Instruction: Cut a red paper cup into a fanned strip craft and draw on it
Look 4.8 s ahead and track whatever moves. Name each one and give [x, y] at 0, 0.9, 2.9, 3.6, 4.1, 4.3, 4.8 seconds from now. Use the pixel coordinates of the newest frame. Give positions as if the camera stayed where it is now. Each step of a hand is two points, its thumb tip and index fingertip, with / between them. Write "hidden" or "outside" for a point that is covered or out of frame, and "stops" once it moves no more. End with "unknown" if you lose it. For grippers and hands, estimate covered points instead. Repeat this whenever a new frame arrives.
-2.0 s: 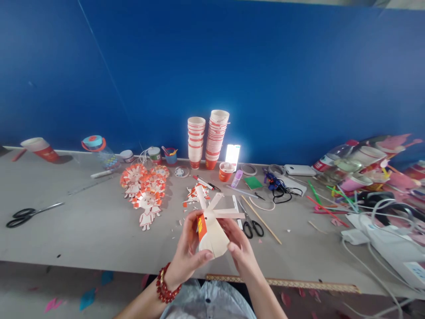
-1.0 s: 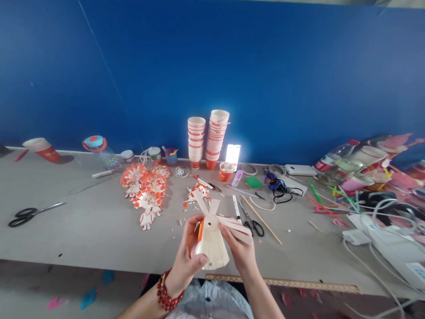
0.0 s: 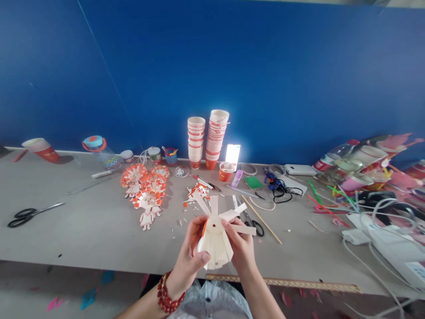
paper cup cut into fanned strips: [214, 232] [211, 240] [209, 239] [208, 233] [207, 231] [208, 232] [209, 238]
left hand: [206, 253]/[208, 219] [210, 227]/[218, 224] [208, 227]/[211, 229] [202, 222]/[207, 225] [201, 221]/[203, 223] [202, 222]/[204, 225] [205, 226]/[208, 231]
right hand: [224, 221]/[223, 225] [219, 226]/[216, 230] [220, 230]/[214, 230] [230, 237]/[222, 225] [231, 237]/[237, 219] [230, 239]/[237, 225] [216, 233]/[213, 233]

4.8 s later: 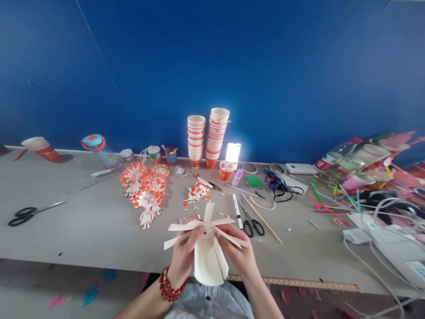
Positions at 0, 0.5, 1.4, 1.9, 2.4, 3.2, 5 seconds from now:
right hand: [216, 233]/[213, 233] [218, 234]/[217, 235] [226, 240]/[220, 230] [220, 235]/[219, 235] [220, 233]/[221, 235] [225, 235]/[217, 228] [220, 232]/[220, 235]

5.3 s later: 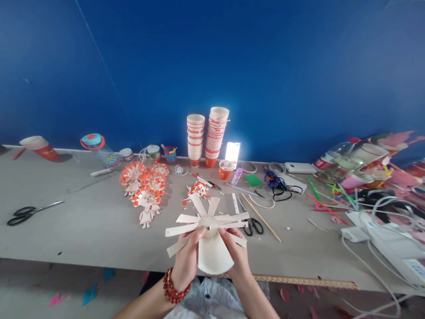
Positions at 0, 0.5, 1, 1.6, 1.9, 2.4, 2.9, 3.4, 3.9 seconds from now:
left hand: [205, 228]/[204, 229] [201, 226]/[200, 224] [203, 227]/[201, 226] [204, 224]/[202, 224] [203, 225]/[202, 226] [203, 224]/[201, 225] [201, 224]/[200, 224] [202, 222]/[201, 220] [204, 219]/[206, 226]
right hand: [220, 230]/[220, 233] [219, 230]/[219, 236] [220, 230]/[219, 237] [220, 231]/[219, 238] [221, 229]/[220, 238] [222, 229]/[220, 239] [243, 234]/[230, 222] [227, 226]/[227, 220] [259, 215]/[234, 218]

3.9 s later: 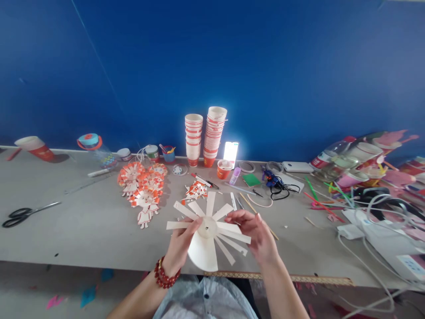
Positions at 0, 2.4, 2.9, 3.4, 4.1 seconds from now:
right hand: [257, 214]/[232, 217] [220, 224]/[217, 224] [218, 223]/[216, 223] [241, 219]/[247, 207] [219, 225]/[209, 219]

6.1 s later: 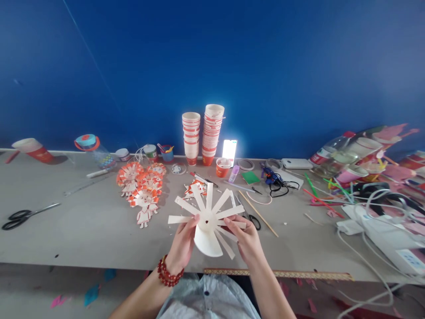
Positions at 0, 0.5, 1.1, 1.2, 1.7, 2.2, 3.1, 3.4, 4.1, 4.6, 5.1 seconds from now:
paper cup cut into fanned strips: [207, 223] [207, 223] [206, 226] [205, 224] [203, 219] [198, 215] [199, 211] [201, 214] [203, 218] stops
black-handled scissors: [250, 217] [250, 217] [250, 217] [250, 217] [250, 217] [250, 217] [254, 247] [237, 251] stops
left hand: [201, 216]/[204, 220] [201, 217]/[201, 228] [201, 218]/[204, 224] [200, 217]/[202, 222] [195, 217]/[197, 218] [187, 212]/[192, 212] [191, 206]/[196, 209] [192, 209]/[198, 211] [193, 214]/[198, 212] stops
right hand: [225, 219]/[223, 220] [237, 218]/[224, 211] [233, 216]/[221, 215] [242, 214]/[227, 215] [226, 227]/[217, 231] [236, 227]/[236, 228] [264, 266]/[262, 264] [240, 264]/[244, 267] [239, 263]/[245, 268] [237, 259]/[251, 266] [238, 261]/[254, 264]

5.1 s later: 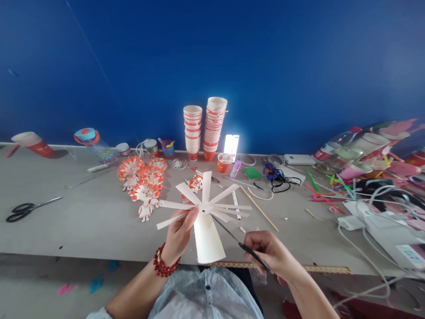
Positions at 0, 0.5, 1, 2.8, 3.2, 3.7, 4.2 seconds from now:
paper cup cut into fanned strips: [205, 213] [206, 216] [202, 211] [208, 201] [212, 217] [209, 208] [198, 212]
black-handled scissors: [242, 246] [243, 244] [241, 246] [251, 236] [260, 219] [240, 206] [230, 199]
left hand: [195, 209]/[200, 207] [200, 214]/[203, 213] [194, 203]/[199, 207] [203, 223]/[200, 205] [200, 226]/[206, 212] [182, 227]/[195, 203] [199, 220]/[206, 205]
right hand: [239, 255]/[255, 258] [240, 254]/[259, 253] [234, 257]/[258, 255] [246, 241]/[230, 226] [241, 218]/[248, 214] [235, 206]/[240, 207] [220, 203]/[224, 201]

